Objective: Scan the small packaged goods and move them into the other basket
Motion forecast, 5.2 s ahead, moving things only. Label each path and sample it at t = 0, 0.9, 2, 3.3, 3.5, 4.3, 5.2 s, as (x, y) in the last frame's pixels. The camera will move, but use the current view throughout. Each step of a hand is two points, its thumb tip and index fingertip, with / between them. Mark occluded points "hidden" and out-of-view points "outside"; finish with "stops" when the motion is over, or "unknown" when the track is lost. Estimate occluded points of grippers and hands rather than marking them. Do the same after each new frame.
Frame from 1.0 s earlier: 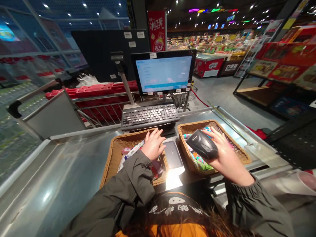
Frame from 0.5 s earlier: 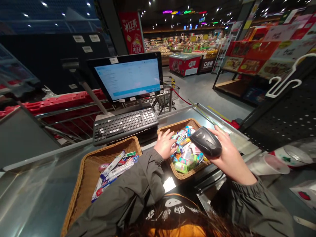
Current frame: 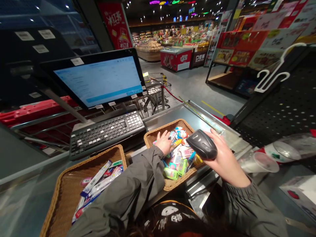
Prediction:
black barcode scanner: (202, 145) (203, 143) (163, 165) (127, 188) (122, 189) (107, 202) (181, 162)
yellow candy tube: hidden (170, 136) (124, 154) (80, 182) (81, 185) (94, 188) (95, 186)
left hand: (173, 148)/(171, 144) (161, 138)/(162, 138) (108, 167)/(106, 162) (61, 205)/(57, 203) (65, 202)/(61, 205) (82, 200)/(82, 194) (143, 165)/(142, 157)
right hand: (201, 153)/(201, 135) (201, 152)/(201, 133) (169, 174)/(159, 158) (134, 196)/(122, 182) (130, 198)/(117, 185) (110, 212)/(103, 195) (183, 172)/(178, 154)

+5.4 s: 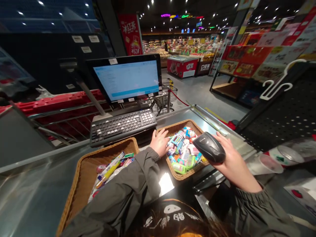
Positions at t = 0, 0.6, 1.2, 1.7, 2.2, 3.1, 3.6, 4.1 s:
black barcode scanner: (209, 148) (211, 141) (211, 140) (191, 146) (162, 165) (146, 181) (144, 180) (140, 181)
light blue striped flat packet: hidden (181, 133) (181, 132) (161, 135) (130, 150) (115, 159) (110, 159) (111, 164)
left hand: (171, 147)/(170, 141) (180, 140)/(177, 136) (176, 135)/(176, 132) (152, 141)/(151, 135) (119, 159)/(120, 152) (103, 170)/(104, 161) (99, 172)/(99, 164) (105, 173)/(105, 168)
right hand: (209, 156)/(206, 140) (212, 148)/(209, 133) (212, 147)/(209, 133) (195, 154)/(189, 140) (169, 170)/(157, 157) (150, 189)/(140, 171) (149, 188)/(138, 171) (144, 188)/(134, 173)

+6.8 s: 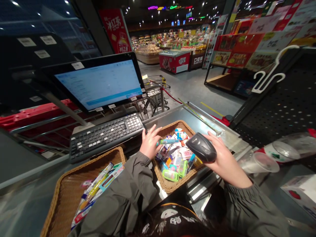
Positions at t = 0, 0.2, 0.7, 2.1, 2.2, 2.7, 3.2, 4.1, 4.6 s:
black barcode scanner: (201, 147) (196, 150) (169, 168) (109, 221) (106, 222) (100, 221) (97, 219) (151, 179) (195, 159)
blue and green candy tube: (168, 141) (166, 141) (146, 145) (101, 174) (98, 175) (85, 185) (77, 199) (77, 203) (77, 203)
left hand: (162, 144)/(163, 142) (156, 146)/(156, 143) (128, 158)/(128, 153) (64, 207)/(65, 200) (62, 209)/(62, 203) (57, 212)/(56, 211) (58, 221)/(60, 216) (109, 188)/(106, 179) (159, 158)/(158, 149)
right hand: (202, 156)/(199, 139) (198, 159)/(193, 143) (173, 176)/(164, 159) (115, 230)/(101, 211) (112, 231)/(98, 211) (104, 229)/(94, 210) (101, 229)/(91, 211) (157, 187)/(147, 171) (195, 168)/(191, 150)

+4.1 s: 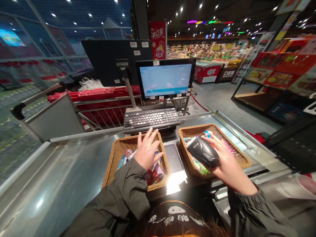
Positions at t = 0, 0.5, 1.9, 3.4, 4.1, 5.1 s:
black barcode scanner: (203, 152) (241, 149) (243, 143) (179, 165) (174, 168) (170, 165)
long white and blue packet: hidden hidden (200, 134) (149, 145) (143, 149) (126, 161)
left hand: (163, 152)/(161, 146) (196, 146)/(196, 139) (199, 134)/(200, 134) (133, 155)/(135, 152) (128, 160)/(130, 157) (123, 172)/(119, 174)
right hand: (207, 160)/(200, 145) (240, 157)/(239, 141) (241, 150)/(242, 135) (184, 172)/(174, 158) (178, 176)/(170, 161) (172, 172)/(166, 159)

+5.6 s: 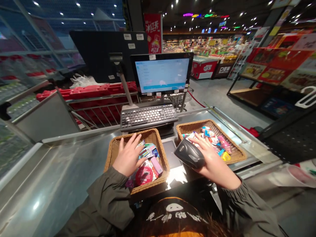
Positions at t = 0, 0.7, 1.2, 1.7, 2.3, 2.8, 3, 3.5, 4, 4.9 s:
black barcode scanner: (189, 153) (248, 153) (250, 150) (250, 149) (231, 146) (191, 154) (181, 159) (169, 168) (169, 171) (174, 168)
white egg-shaped candy: hidden (211, 131) (211, 131) (218, 130) (199, 124) (160, 137) (149, 141) (136, 147) (134, 148) (141, 157)
left hand: (145, 156)/(145, 148) (207, 133)/(207, 133) (211, 131)/(209, 132) (218, 126)/(215, 129) (195, 119)/(194, 122) (152, 132)/(153, 137) (140, 137)/(141, 141) (125, 144)/(127, 148) (123, 145)/(124, 149) (134, 153)/(135, 156)
right hand: (193, 161)/(186, 146) (249, 161)/(246, 145) (251, 157)/(247, 142) (250, 156)/(247, 142) (232, 152)/(229, 136) (197, 160)/(186, 145) (186, 164)/(176, 150) (173, 174)/(164, 158) (173, 175)/(163, 160) (179, 175)/(170, 161)

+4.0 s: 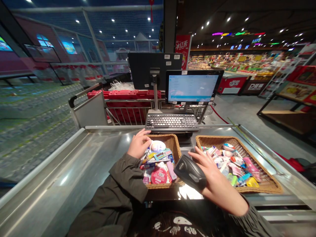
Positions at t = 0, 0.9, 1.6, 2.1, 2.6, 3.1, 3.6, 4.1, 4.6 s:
black barcode scanner: (190, 173) (195, 172) (219, 171) (242, 163) (276, 164) (281, 167) (277, 167) (237, 154) (202, 157)
white egg-shaped candy: (158, 146) (159, 157) (172, 153) hidden hidden hidden hidden hidden (174, 155)
slim pink and maroon box: hidden hidden hidden hidden hidden hidden (229, 152) (203, 136) (177, 137)
left hand: (150, 141)/(150, 145) (154, 152)/(155, 155) (171, 147)/(171, 148) (204, 149)/(205, 148) (235, 168)/(233, 161) (241, 163)/(242, 165) (226, 151)/(226, 153) (191, 137)/(191, 141) (166, 141)/(166, 145)
right hand: (194, 179)/(185, 161) (199, 180)/(191, 165) (224, 179)/(216, 162) (245, 172)/(240, 156) (273, 172)/(275, 158) (277, 172)/(281, 160) (276, 175)/(278, 160) (239, 161)/(236, 146) (208, 163)/(200, 149)

